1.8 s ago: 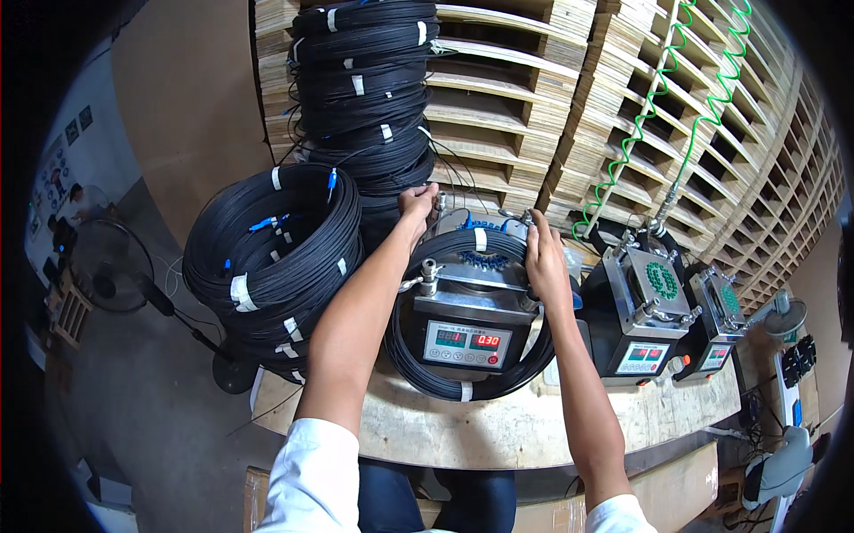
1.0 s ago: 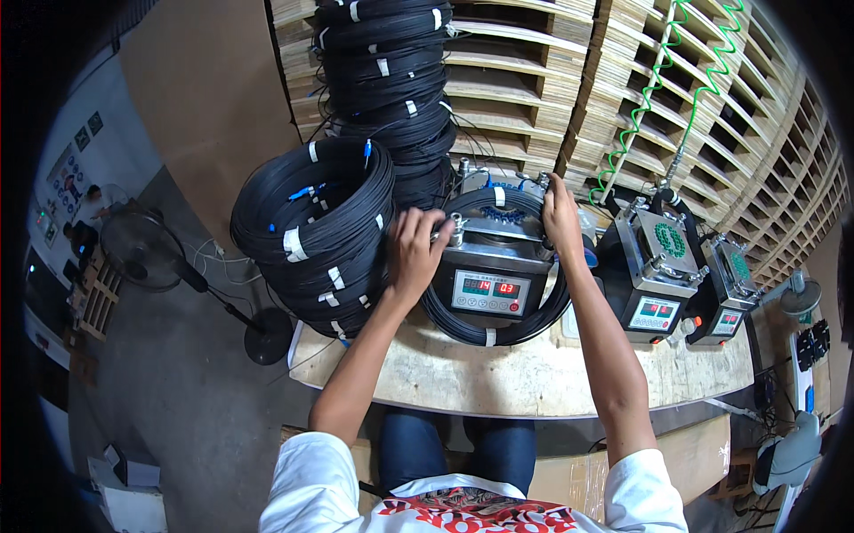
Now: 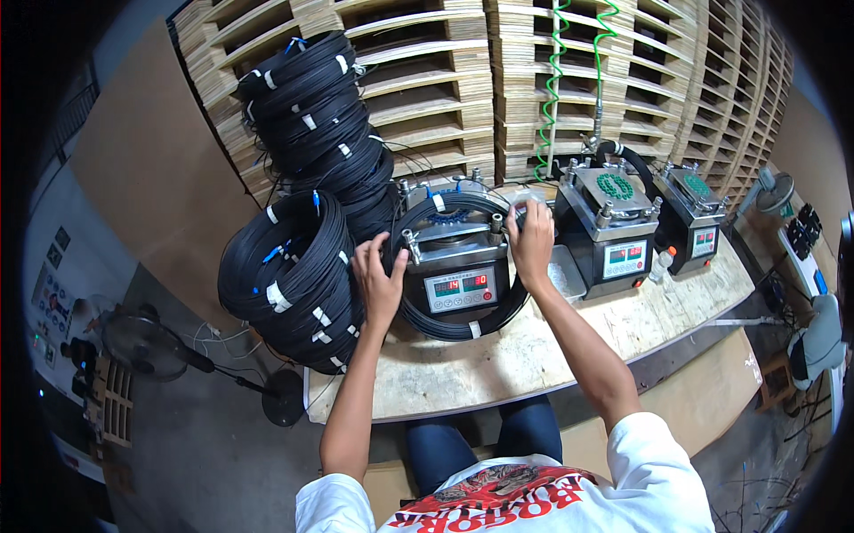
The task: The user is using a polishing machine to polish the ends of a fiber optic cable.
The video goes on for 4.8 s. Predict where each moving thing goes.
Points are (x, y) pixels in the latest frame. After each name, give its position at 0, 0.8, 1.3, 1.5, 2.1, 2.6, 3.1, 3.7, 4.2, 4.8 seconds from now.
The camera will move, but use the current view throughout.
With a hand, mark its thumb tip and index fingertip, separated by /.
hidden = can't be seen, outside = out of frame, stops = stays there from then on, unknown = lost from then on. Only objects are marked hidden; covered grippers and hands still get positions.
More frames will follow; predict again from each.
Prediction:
left hand: (411, 252)/(391, 234) (419, 250)/(398, 226) (410, 249)/(397, 228) (406, 252)/(395, 229) (406, 247)/(395, 231) (441, 196)/(430, 185) (436, 191)/(428, 192) (382, 171)/(384, 164) (399, 194)/(403, 190) (435, 225)/(422, 213)
right hand: (516, 211)/(524, 207) (507, 247)/(514, 242) (461, 175)/(467, 166) (461, 196)/(464, 183) (465, 180)/(472, 175) (474, 174)/(483, 173) (469, 174)/(477, 172) (494, 169)/(493, 152) (509, 178)/(498, 166) (503, 198)/(496, 192)

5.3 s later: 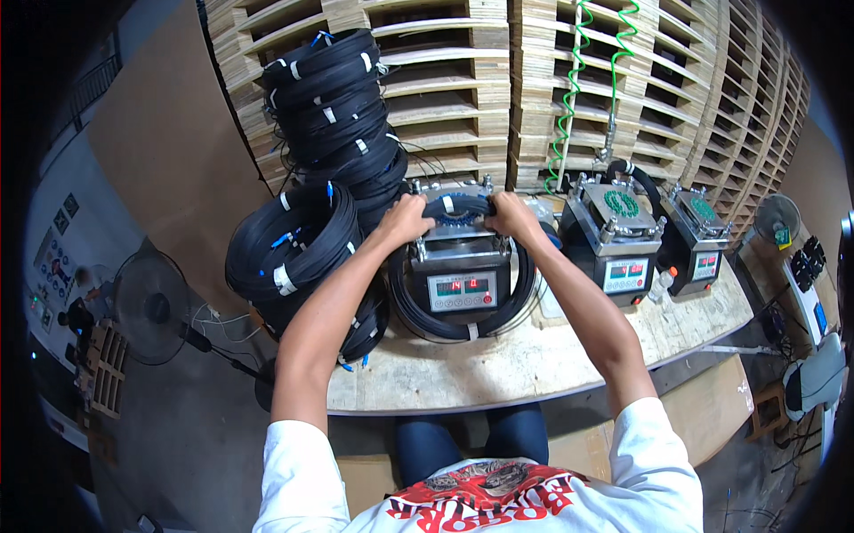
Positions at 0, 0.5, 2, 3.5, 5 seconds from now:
black fiber optic cable coil with blue connectors: (462, 268) (463, 253) (461, 402) (462, 393) (462, 393)
square metal polishing fixture with blue ring: (455, 215) (455, 215) (455, 215) (455, 215) (414, 174)
left hand: (434, 223)/(426, 206) (436, 201)/(426, 185) (433, 357)/(427, 339) (406, 228)/(405, 219) (407, 202)/(406, 207)
right hand: (490, 220)/(494, 209) (501, 206)/(505, 193) (494, 358)/(499, 339) (514, 212)/(514, 214) (472, 193)/(475, 185)

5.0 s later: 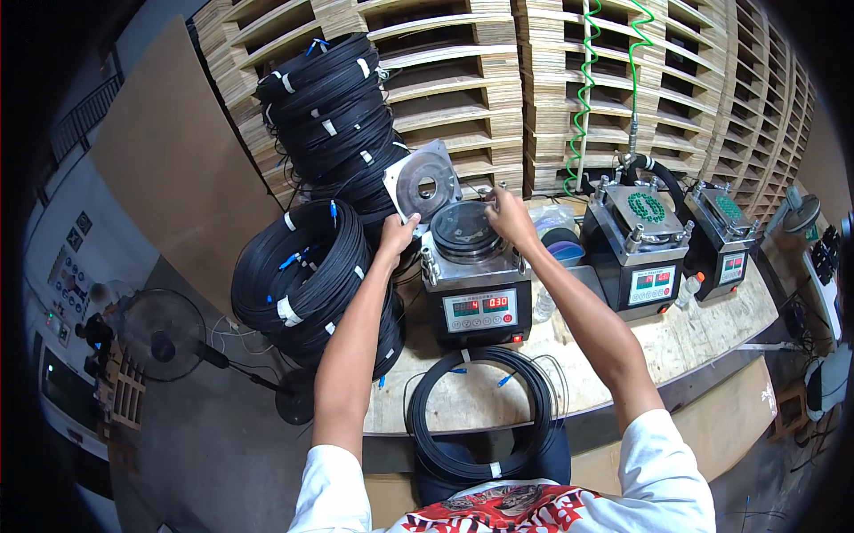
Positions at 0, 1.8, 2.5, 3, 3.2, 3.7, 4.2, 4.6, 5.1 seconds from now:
metal spray gun with green hose: (627, 165) (617, 147) (495, 207) (483, 222) (477, 221) (457, 225) (500, 214) (459, 212) (455, 217)
left hand: (420, 214)/(419, 218) (415, 227)/(411, 210) (423, 218)/(419, 212) (419, 214)/(414, 209) (419, 213)/(414, 206) (421, 215)/(419, 201) (421, 210)/(422, 202) (419, 216)/(413, 209) (415, 217)/(409, 210)
right hand: (489, 202)/(491, 194) (609, 129)/(612, 130) (518, 186)/(512, 176) (506, 204)/(503, 191) (496, 205)/(493, 191) (471, 208)/(469, 195) (506, 196)/(500, 185) (469, 197)/(465, 187) (472, 195)/(469, 189)

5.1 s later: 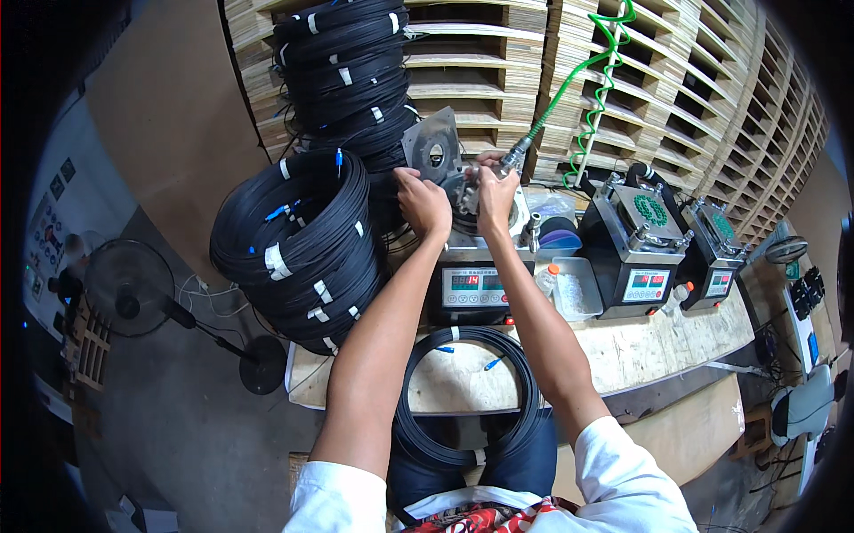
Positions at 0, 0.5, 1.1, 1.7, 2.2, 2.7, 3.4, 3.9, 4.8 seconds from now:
metal spray gun with green hose: (480, 180) (499, 165) (553, 200) (553, 205) (542, 198) (538, 193) (521, 189) (575, 202) (578, 226)
dark round polishing film: (460, 195) (460, 195) (460, 195) (486, 198) (480, 197) (462, 159) (474, 159) (486, 198) (478, 197)
left hand: (424, 180)/(418, 172) (426, 180)/(421, 168) (437, 176)/(428, 162) (476, 209)/(494, 191) (474, 208)/(490, 193) (467, 176)/(472, 149) (467, 172)/(475, 151) (491, 218)/(499, 199) (487, 214)/(486, 195)
right hand: (489, 166)/(487, 159) (510, 145)/(506, 140) (552, 177)/(550, 167) (543, 184)/(539, 176) (535, 179)/(531, 170) (532, 177)/(529, 169) (527, 173)/(524, 163) (576, 178)/(574, 169) (579, 211)/(577, 200)

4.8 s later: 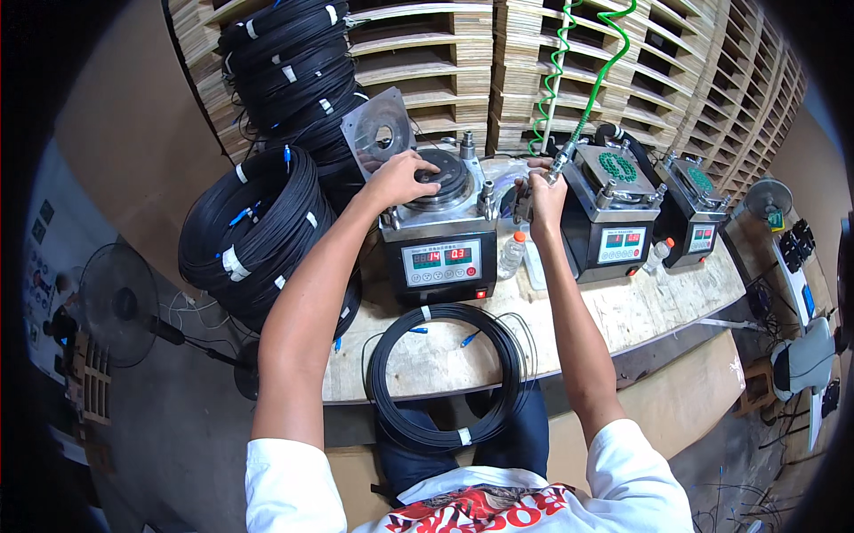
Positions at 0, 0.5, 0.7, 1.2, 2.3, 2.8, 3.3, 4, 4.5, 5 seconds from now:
metal spray gun with green hose: (532, 188) (559, 167) (580, 135) (619, 112) (586, 118) stops
small clear bottle with orange cap: (511, 255) (511, 255) (511, 255) (511, 255) (515, 254) (523, 182) (447, 165) (432, 136) (423, 153) (430, 142)
left hand: (443, 189)/(441, 170) (439, 172)/(439, 159) (427, 162)/(427, 151) (415, 164)/(420, 146) (372, 149)/(372, 141) (375, 150)/(375, 144) (380, 152)/(379, 147) (379, 158)/(378, 149) stops
right hand: (539, 175)/(535, 164) (560, 149)/(558, 139) (568, 118)/(575, 126) (612, 101)/(621, 91) (510, 263)/(529, 244) (522, 193)/(535, 173) (477, 148)/(450, 144) (441, 126)/(436, 124) (439, 155)/(430, 158) (451, 154)/(439, 129)

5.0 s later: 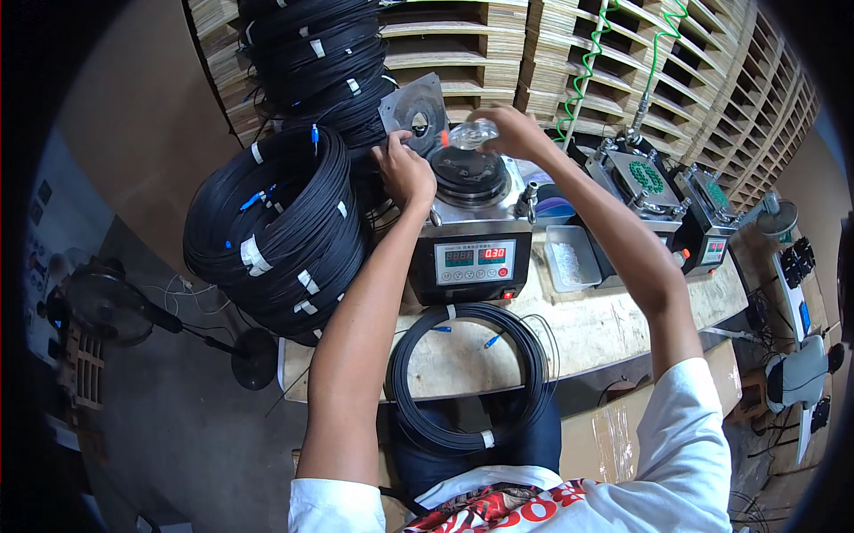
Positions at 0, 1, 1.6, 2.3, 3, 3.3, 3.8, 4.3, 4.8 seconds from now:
square metal polishing fixture with blue ring: (415, 117) (414, 116) (409, 121) (473, 130) (472, 147) (471, 152) (467, 162) stops
small clear bottle with orange cap: (471, 135) (545, 258) stops
left hand: (410, 148)/(410, 136) (400, 159)/(402, 136) (405, 158)/(400, 156) (483, 156)/(431, 118) (442, 130)/(431, 158) (434, 133)/(428, 158) (425, 141)/(414, 161) (429, 168)/(413, 147) (445, 184)/(454, 148)
right hand: (487, 148)/(475, 121) (537, 268)/(552, 242) (411, 90)/(410, 83) (509, 114)/(514, 104) (518, 144)/(517, 132) (514, 151)/(515, 139) (509, 165)/(510, 154) (535, 192)/(529, 163) (507, 195)/(530, 159)

